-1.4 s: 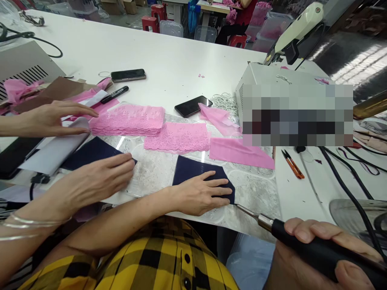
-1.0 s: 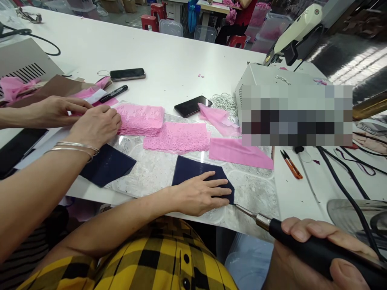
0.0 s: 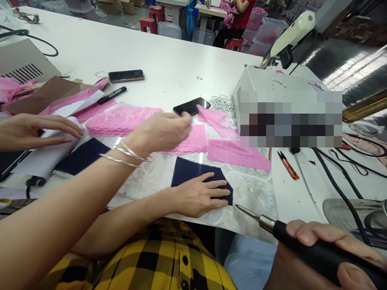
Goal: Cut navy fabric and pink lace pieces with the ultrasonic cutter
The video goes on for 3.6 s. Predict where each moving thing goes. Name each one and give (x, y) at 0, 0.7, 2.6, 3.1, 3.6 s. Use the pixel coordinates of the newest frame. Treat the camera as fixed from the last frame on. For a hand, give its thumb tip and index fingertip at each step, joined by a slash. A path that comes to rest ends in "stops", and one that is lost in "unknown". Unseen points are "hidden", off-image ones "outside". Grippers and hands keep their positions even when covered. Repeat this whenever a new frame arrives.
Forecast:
black ultrasonic cutter handpiece with metal tip: (317, 254) (316, 250) hidden (219, 211) hidden
left hand: (216, 208)/(225, 206) (217, 208)/(225, 205) (155, 182)/(174, 183) (162, 190)/(180, 189) (172, 190)/(189, 187)
right hand: (334, 268)/(335, 250) (325, 258)/(328, 241) unknown

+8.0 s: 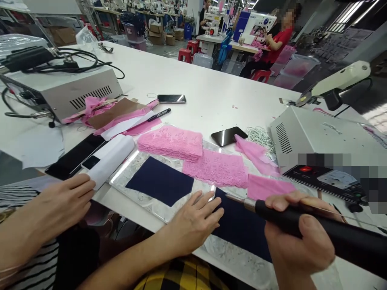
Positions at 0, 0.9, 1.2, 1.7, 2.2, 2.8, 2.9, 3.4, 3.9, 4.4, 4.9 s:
black ultrasonic cutter handpiece with metal tip: (305, 226) (279, 205) (278, 204) (312, 213) (310, 220) (280, 212) (280, 211) (277, 211) (281, 214) (275, 217) (272, 217)
left hand: (217, 222)/(223, 211) (219, 224)/(224, 211) (218, 224)/(224, 212) (219, 220)/(225, 208) (219, 213)/(223, 201) (211, 227)/(218, 220) (211, 227)/(218, 221) (209, 227)/(218, 221) (208, 228)/(218, 222) (206, 230)/(217, 226) (207, 230)/(217, 227)
right hand: (301, 216)/(305, 205) (268, 195)/(272, 188) (268, 193)/(271, 190) (309, 205)/(311, 199) (302, 209)/(305, 203) (276, 205)/(279, 199) (276, 206)/(278, 200) (273, 205)/(275, 199) (282, 208)/(281, 202) (277, 211)/(276, 206) (273, 210)/(274, 207)

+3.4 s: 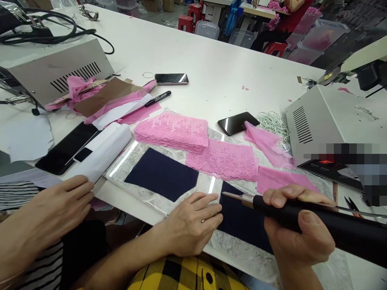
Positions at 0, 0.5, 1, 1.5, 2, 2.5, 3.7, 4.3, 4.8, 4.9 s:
black ultrasonic cutter handpiece with metal tip: (302, 217) (309, 222) (301, 226) (298, 226) (299, 234) (313, 238) (330, 222) (355, 229) (359, 234) (358, 233)
left hand: (216, 225)/(225, 219) (214, 226)/(225, 220) (212, 228)/(224, 224) (213, 229)/(224, 225) (211, 235)/(220, 234) (212, 234)/(226, 231) (229, 210)/(232, 194) stops
right hand: (298, 210)/(299, 203) (311, 216)/(310, 208) (307, 221)/(302, 212) (301, 219)/(300, 213) (306, 231)/(300, 222) (325, 233)/(317, 223) (319, 211)/(321, 204) (346, 220)/(350, 213) (354, 226)/(355, 220) (350, 223)/(352, 218)

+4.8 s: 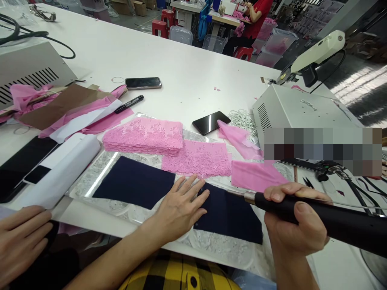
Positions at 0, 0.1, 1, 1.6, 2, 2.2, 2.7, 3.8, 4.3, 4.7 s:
black ultrasonic cutter handpiece with metal tip: (301, 211) (300, 211) (330, 222) (333, 222) (343, 227) (342, 226) outside outside stops
left hand: (205, 209)/(209, 193) (205, 209)/(209, 193) (202, 205)/(209, 192) (203, 205)/(210, 192) (204, 205)/(210, 192) (203, 204)/(210, 192) (233, 229)/(244, 222) (264, 233)/(258, 207) (273, 240)/(269, 223) (272, 259)/(269, 240)
right hand: (297, 205)/(298, 200) (294, 203)/(296, 199) (322, 214)/(325, 209) (326, 213)/(329, 209) (336, 220)/(339, 215) (329, 215)/(334, 212) outside outside outside outside

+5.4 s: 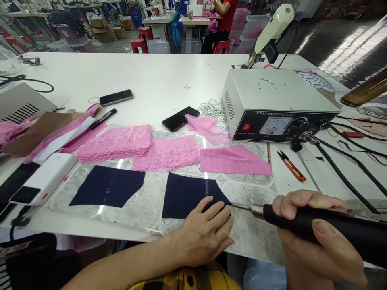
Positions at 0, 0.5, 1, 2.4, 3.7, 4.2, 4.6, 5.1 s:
black ultrasonic cutter handpiece with metal tip: (311, 225) (311, 224) (305, 218) (281, 203) (275, 193) (272, 192) (291, 217) (303, 254)
left hand: (234, 240)/(234, 221) (235, 240)/(234, 221) (237, 246)/(236, 223) (235, 252)/(232, 228) (235, 255)/(232, 228) (235, 254)/(232, 228) (218, 270)/(217, 245) (185, 249)/(188, 232)
right hand: (313, 218)/(313, 209) (307, 216)/(310, 211) (306, 212)/(308, 205) (275, 195)/(280, 190) (264, 187)/(274, 180) (261, 183)/(270, 180) (296, 212)/(305, 206) (308, 245)/(307, 236)

